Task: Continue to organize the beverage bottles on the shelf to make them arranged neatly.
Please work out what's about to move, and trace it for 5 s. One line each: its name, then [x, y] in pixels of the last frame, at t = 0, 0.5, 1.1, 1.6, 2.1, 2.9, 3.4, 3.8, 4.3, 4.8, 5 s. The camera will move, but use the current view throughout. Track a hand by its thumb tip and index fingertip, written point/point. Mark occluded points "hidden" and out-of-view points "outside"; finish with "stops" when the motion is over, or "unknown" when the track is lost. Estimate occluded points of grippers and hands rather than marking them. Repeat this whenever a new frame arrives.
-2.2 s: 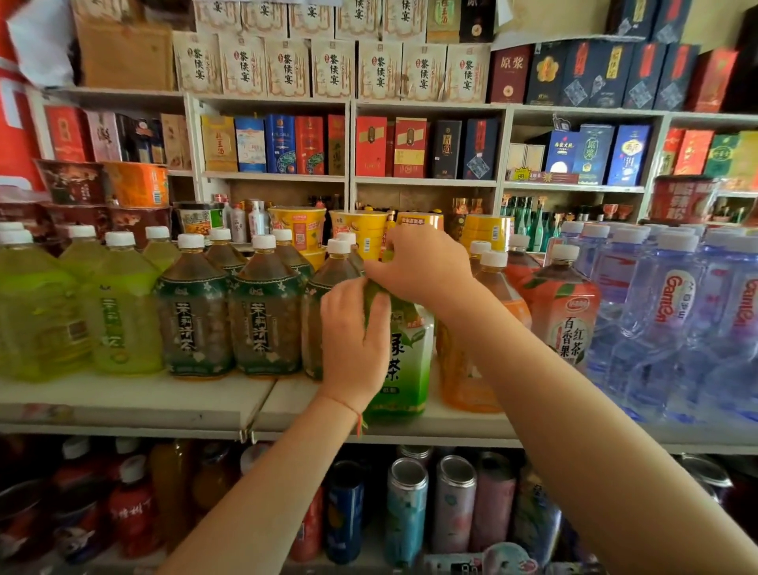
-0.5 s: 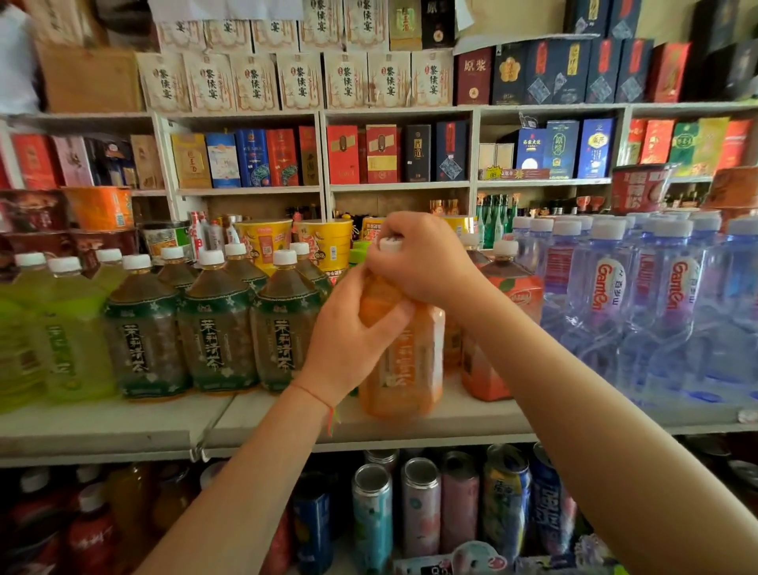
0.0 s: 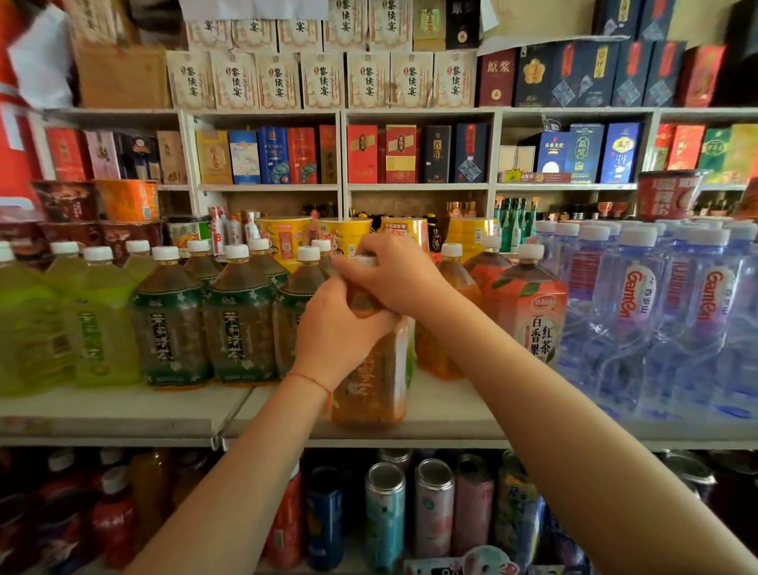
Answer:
green tea bottle with green cap: [410, 346] [410, 346] [410, 346] [410, 346] [410, 346] [410, 346] [398, 303] [389, 285] [359, 318] stops
orange honey tea bottle: [372, 346] [371, 347] [371, 347] [371, 348] [371, 347] [372, 346] [371, 348] [371, 347] [403, 347] [439, 332] [436, 331]
orange honey tea bottle: [445, 318] [448, 316] [442, 313] [443, 316] [439, 309] [438, 303] stops
left hand: [398, 304]/[371, 274] [387, 278]/[368, 294] [387, 278]/[368, 290] [385, 278]/[367, 290] [385, 278]/[367, 290] [383, 279]/[365, 294] [384, 279]/[366, 292] [384, 277]/[368, 292] [416, 271]/[404, 291] [451, 256]/[436, 282] [434, 266]/[421, 280]
right hand: [333, 255]/[362, 274] [442, 287]/[440, 261] [441, 313]/[421, 264] [426, 309]/[423, 266] [449, 308]/[416, 268] [421, 348]/[418, 358] [390, 391]/[387, 366] [387, 387]/[381, 360] [444, 296]/[427, 298] [463, 296]/[451, 247] [441, 346]/[433, 260]

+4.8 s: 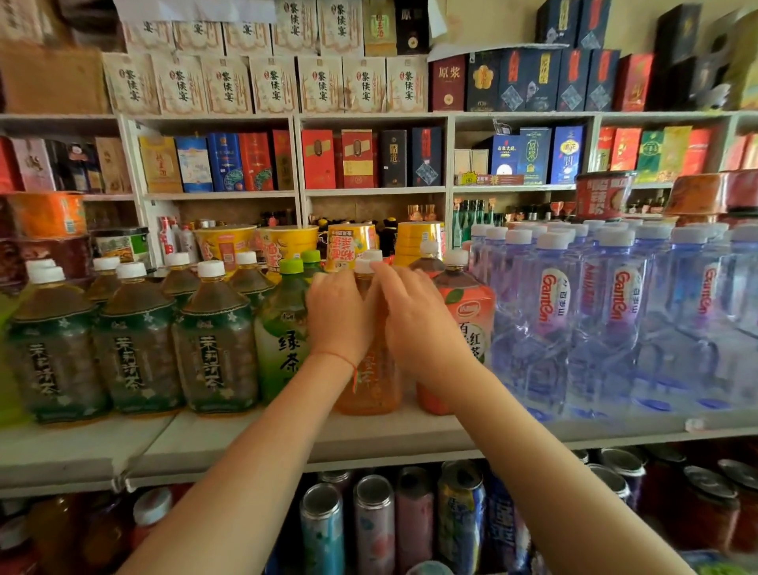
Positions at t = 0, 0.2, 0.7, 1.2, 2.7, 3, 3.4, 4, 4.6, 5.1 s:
orange honey tea bottle: [368, 344] [366, 343] [367, 339] [368, 339] [374, 330] stops
pink passion fruit tea bottle: [458, 332] [458, 332] [458, 332] [449, 338] [365, 355] [363, 355] [374, 357] [368, 354] [366, 353] [438, 345]
pink passion fruit tea bottle: [426, 266] [426, 266] [426, 266] [426, 266] [429, 312] [431, 311] [436, 322] [434, 314] [442, 248] [442, 248]
left hand: [377, 265]/[367, 292] [359, 276]/[351, 291] [347, 302]/[341, 281] [386, 355]/[345, 276] [400, 337]/[357, 304] [393, 337]/[345, 302] [409, 300]/[357, 242] [402, 302]/[377, 271] [404, 342]/[329, 309] [444, 340]/[397, 304]
right hand: [387, 306]/[374, 256] [371, 359]/[355, 270] [371, 329]/[349, 270] [431, 267]/[439, 249] [411, 293]/[434, 255] [414, 295]/[442, 263] [432, 303]/[450, 249] [441, 308]/[418, 256] [385, 254]/[392, 298] [427, 257]/[442, 268]

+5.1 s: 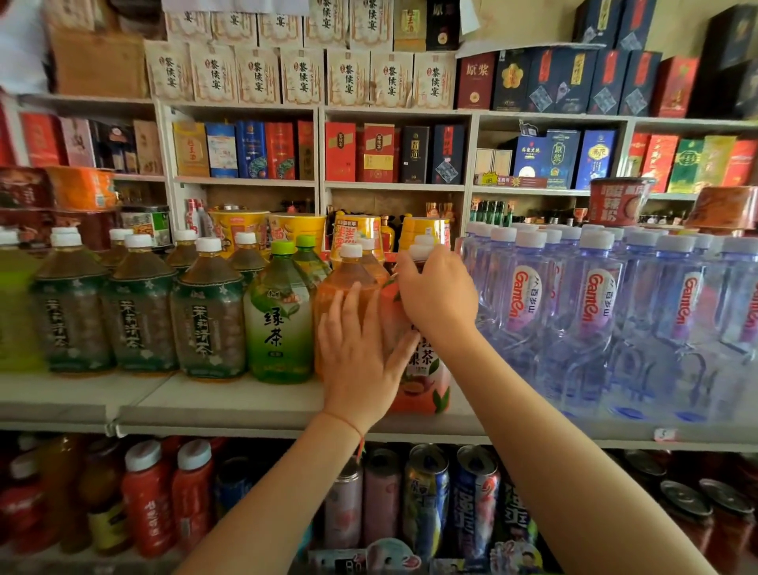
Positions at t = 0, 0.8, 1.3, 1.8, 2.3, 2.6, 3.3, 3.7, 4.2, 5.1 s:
pink passion fruit tea bottle: [416, 334] [416, 321] [426, 317] [424, 319] [424, 315] [425, 312] [424, 315] [421, 317] [396, 333] [380, 332]
pink passion fruit tea bottle: [425, 241] [425, 241] [425, 241] [425, 241] [425, 241] [425, 241] [425, 241] [425, 241] [425, 241] [424, 307]
left hand: [411, 326]/[377, 290] [389, 308]/[384, 280] [419, 272]/[415, 267] [407, 278]/[404, 276] [406, 265]/[410, 271] [401, 261]/[415, 269] [408, 270]/[405, 253] [430, 288]/[411, 258] [432, 293]/[399, 267] [417, 291]/[389, 266]
right hand: [407, 247]/[424, 260] [411, 248]/[422, 257] [431, 273]/[441, 282] [435, 278]/[448, 280] [417, 288]/[446, 280] [409, 303]/[451, 282] [425, 254]/[433, 235] [407, 237]/[430, 247] [387, 214]/[403, 257] [404, 245]/[410, 262]

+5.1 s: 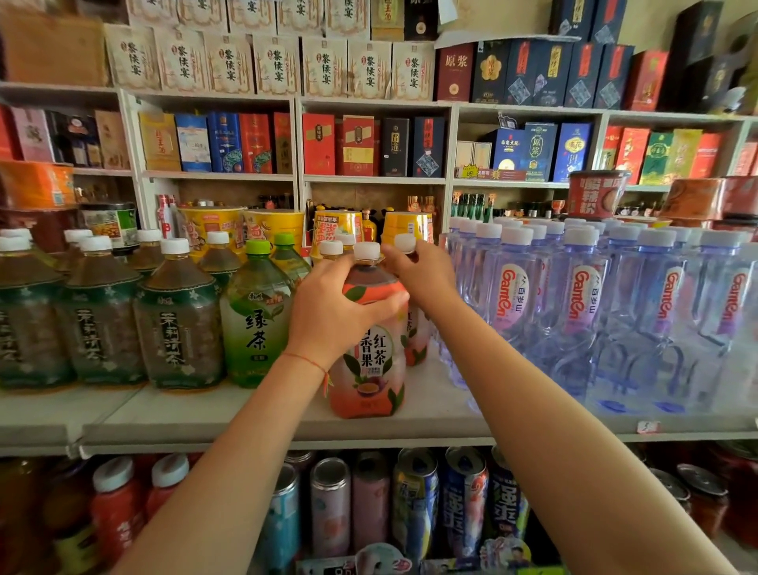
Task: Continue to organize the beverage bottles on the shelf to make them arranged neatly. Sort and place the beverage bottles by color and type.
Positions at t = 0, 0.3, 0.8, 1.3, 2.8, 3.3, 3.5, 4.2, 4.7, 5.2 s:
green tea bottle with green cap: [257, 318] [257, 318] [257, 318] [257, 318] [257, 318] [257, 318] [257, 318] [237, 319] [223, 320] [205, 324]
orange honey tea bottle: [322, 263] [322, 263] [322, 263] [322, 263] [322, 263] [322, 263] [322, 263] [322, 313] [312, 326] [299, 335]
pink passion fruit tea bottle: [366, 336] [371, 335] [407, 335] [413, 334] [415, 336] [415, 335] [430, 336] stops
pink passion fruit tea bottle: [410, 306] [418, 320] hidden hidden hidden hidden hidden [305, 296] stops
left hand: [404, 292]/[373, 265] [398, 296]/[356, 267] [413, 309]/[396, 298] [378, 293]/[418, 298] [379, 285]/[423, 299] [373, 296]/[394, 300] [320, 301]/[333, 299] [295, 335]/[285, 268] [284, 320]/[280, 268] [278, 302]/[285, 275]
right hand: [388, 242]/[395, 260] [398, 242]/[409, 270] [395, 241]/[395, 244] [403, 254]/[421, 258] [399, 333]/[441, 314] [410, 318]/[465, 279] [379, 325]/[382, 274] [294, 310]/[362, 268] [279, 327]/[352, 265] [260, 332]/[342, 275]

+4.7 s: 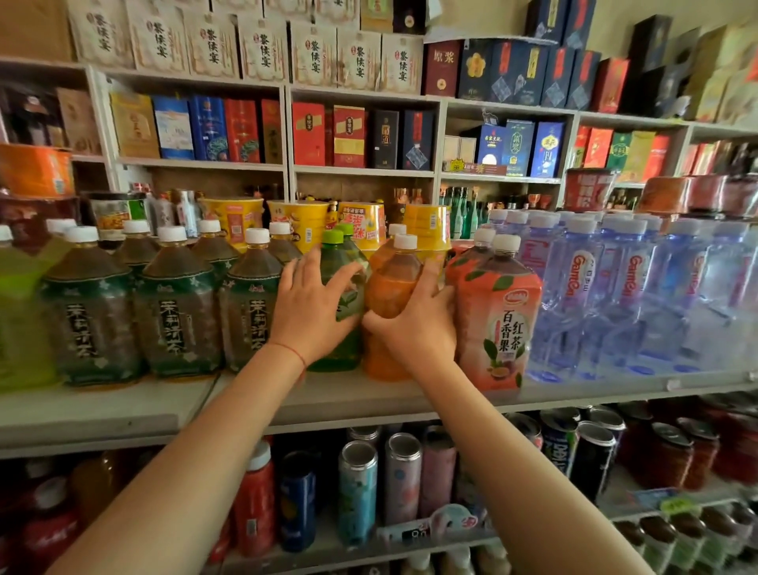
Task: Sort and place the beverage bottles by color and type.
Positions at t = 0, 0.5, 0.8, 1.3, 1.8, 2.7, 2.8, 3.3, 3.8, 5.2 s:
orange honey tea bottle: [398, 311] [394, 319] [382, 327] [355, 329] [334, 327] [334, 327] [335, 326] [386, 327] [407, 328] [407, 328]
orange honey tea bottle: [386, 251] [386, 251] [386, 251] [386, 251] [396, 285] [398, 294] [402, 297] [415, 300] [403, 265] [403, 265]
left hand: [363, 307]/[355, 258] [360, 290]/[360, 264] [392, 275]/[375, 269] [374, 252]/[360, 274] [353, 252]/[343, 263] [349, 271]/[337, 261] [354, 275]/[334, 260] [391, 284]/[373, 270] [516, 323]/[501, 281] [474, 283]/[516, 297]
right hand: [365, 312]/[430, 253] [358, 317]/[428, 263] [398, 279]/[410, 274] [398, 282]/[390, 304] [376, 278]/[406, 237] [393, 236]/[409, 238] [396, 237]/[410, 234] [395, 201]/[390, 231] [475, 240]/[479, 224] [504, 244]/[514, 241]

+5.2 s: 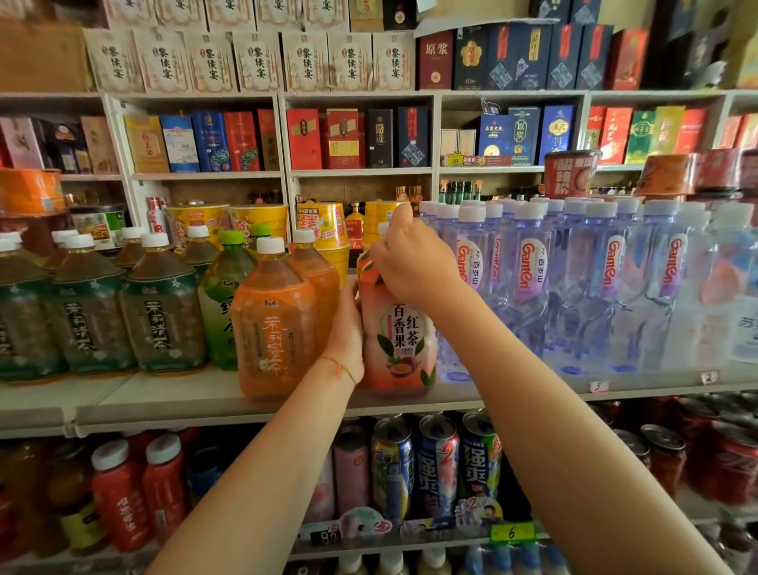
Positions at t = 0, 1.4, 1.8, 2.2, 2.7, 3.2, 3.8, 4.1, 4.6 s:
orange honey tea bottle: [275, 325] [289, 321] [296, 322] stops
left hand: [364, 278]/[404, 291] [241, 282]/[292, 296] [259, 289]/[309, 300] [258, 285]/[311, 301] [263, 290]/[309, 303] [259, 288]/[313, 303] [261, 286]/[314, 301] [261, 286]/[311, 300] [263, 290]/[307, 298]
right hand: [383, 236]/[393, 233] [273, 241]/[298, 256] [284, 295]/[325, 297] [331, 273]/[324, 305] [330, 274]/[316, 300] [343, 284]/[318, 314] [326, 271]/[319, 299] [322, 272]/[314, 299] [290, 275]/[329, 242]

